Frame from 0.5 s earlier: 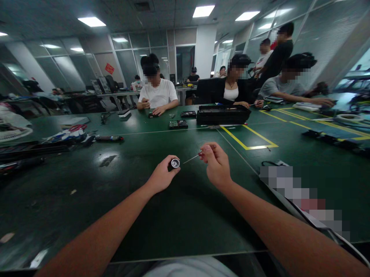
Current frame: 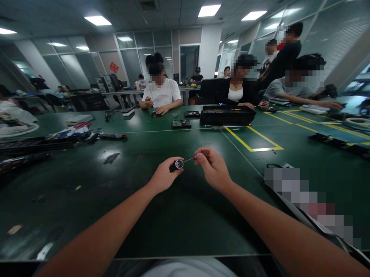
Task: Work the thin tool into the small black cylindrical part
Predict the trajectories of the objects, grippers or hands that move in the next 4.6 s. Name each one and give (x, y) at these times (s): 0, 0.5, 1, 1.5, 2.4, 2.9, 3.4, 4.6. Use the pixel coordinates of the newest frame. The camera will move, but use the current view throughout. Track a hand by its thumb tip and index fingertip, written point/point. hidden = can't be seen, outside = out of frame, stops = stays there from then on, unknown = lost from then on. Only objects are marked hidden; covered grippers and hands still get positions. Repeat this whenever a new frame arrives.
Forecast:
thin red-handled screwdriver: (194, 158) (195, 157) (195, 161) (193, 163) (192, 162) (195, 156) (194, 157) (201, 152)
black cylindrical part with silver rim: (176, 165) (176, 165) (177, 166) (177, 166) (174, 165) (176, 165) (176, 166) (181, 174)
left hand: (182, 170)/(183, 160) (182, 170)/(183, 160) (183, 172)/(185, 161) (182, 172)/(185, 161) (179, 169)/(181, 159) (179, 168)/(182, 157) (179, 170)/(183, 159) (193, 179)/(190, 172)
right hand: (197, 154)/(195, 155) (196, 151)/(198, 157) (191, 157)/(200, 164) (191, 162)/(190, 162) (193, 160)/(191, 159) (203, 147)/(200, 152) (200, 150)/(197, 153) (206, 148)/(204, 149)

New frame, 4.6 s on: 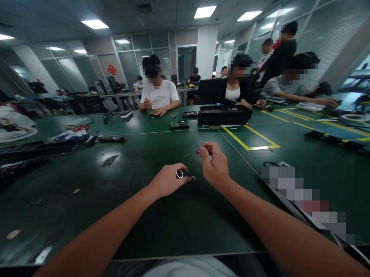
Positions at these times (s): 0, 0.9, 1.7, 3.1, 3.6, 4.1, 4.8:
thin red-handled screwdriver: (197, 152) (195, 153) (194, 156) (191, 158) (191, 158) (192, 158) (196, 155)
black cylindrical part with silver rim: (179, 174) (147, 161) hidden hidden hidden hidden hidden
black cylindrical part with silver rim: hidden hidden hidden hidden hidden (37, 171) (171, 158)
left hand: (191, 179)/(188, 172) (156, 161)/(158, 160) unknown
right hand: (202, 148)/(200, 149) (200, 149)/(198, 150) (197, 150)/(195, 151) (194, 152)/(193, 154) (194, 153)/(192, 154) (191, 153)/(190, 152) (201, 148)/(198, 149)

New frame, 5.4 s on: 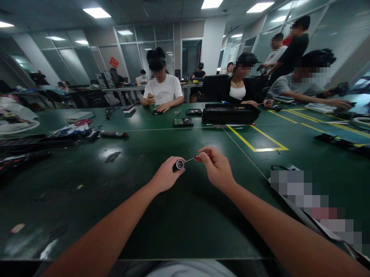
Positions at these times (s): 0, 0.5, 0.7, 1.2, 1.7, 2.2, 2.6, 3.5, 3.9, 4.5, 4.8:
right hand: (201, 154)/(199, 153) (197, 161)/(192, 162) (197, 156)/(193, 157) (199, 156)/(195, 153) (198, 158)/(196, 154) (208, 145)/(206, 151) (201, 151)/(199, 155) (200, 156)/(194, 151) (201, 155)/(198, 149) (207, 147)/(204, 150) (205, 150)/(203, 153)

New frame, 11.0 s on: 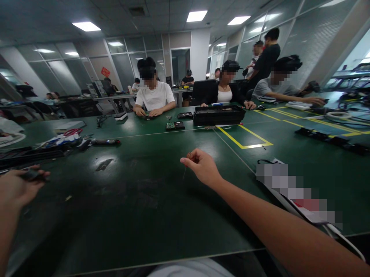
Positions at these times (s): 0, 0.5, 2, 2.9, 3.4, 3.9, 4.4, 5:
thin red-handled screwdriver: (186, 165) (185, 168) (184, 163) (183, 164) (183, 164) (184, 164) (186, 158) (186, 158)
black cylindrical part with silver rim: (32, 176) (141, 153) (167, 168) (166, 168) (167, 170) (166, 169) (169, 169) (170, 168)
left hand: (39, 171)/(46, 165) (142, 153)/(147, 149) (174, 173)/(173, 165) (172, 173)/(172, 166) (174, 175)/(174, 167) (173, 174)/(173, 166) (175, 173)/(175, 165) (177, 174)/(176, 166)
right hand: (181, 159)/(188, 161) (185, 156)/(185, 161) (186, 154)/(198, 169) (185, 156)/(183, 164) (186, 157)/(183, 159) (186, 158)/(182, 160) (191, 151)/(189, 154) (191, 151)/(189, 154)

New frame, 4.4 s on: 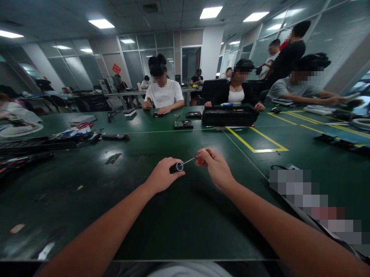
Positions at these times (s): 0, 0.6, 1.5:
right hand: (201, 150)/(199, 154) (201, 151)/(198, 154) (196, 154)/(192, 159)

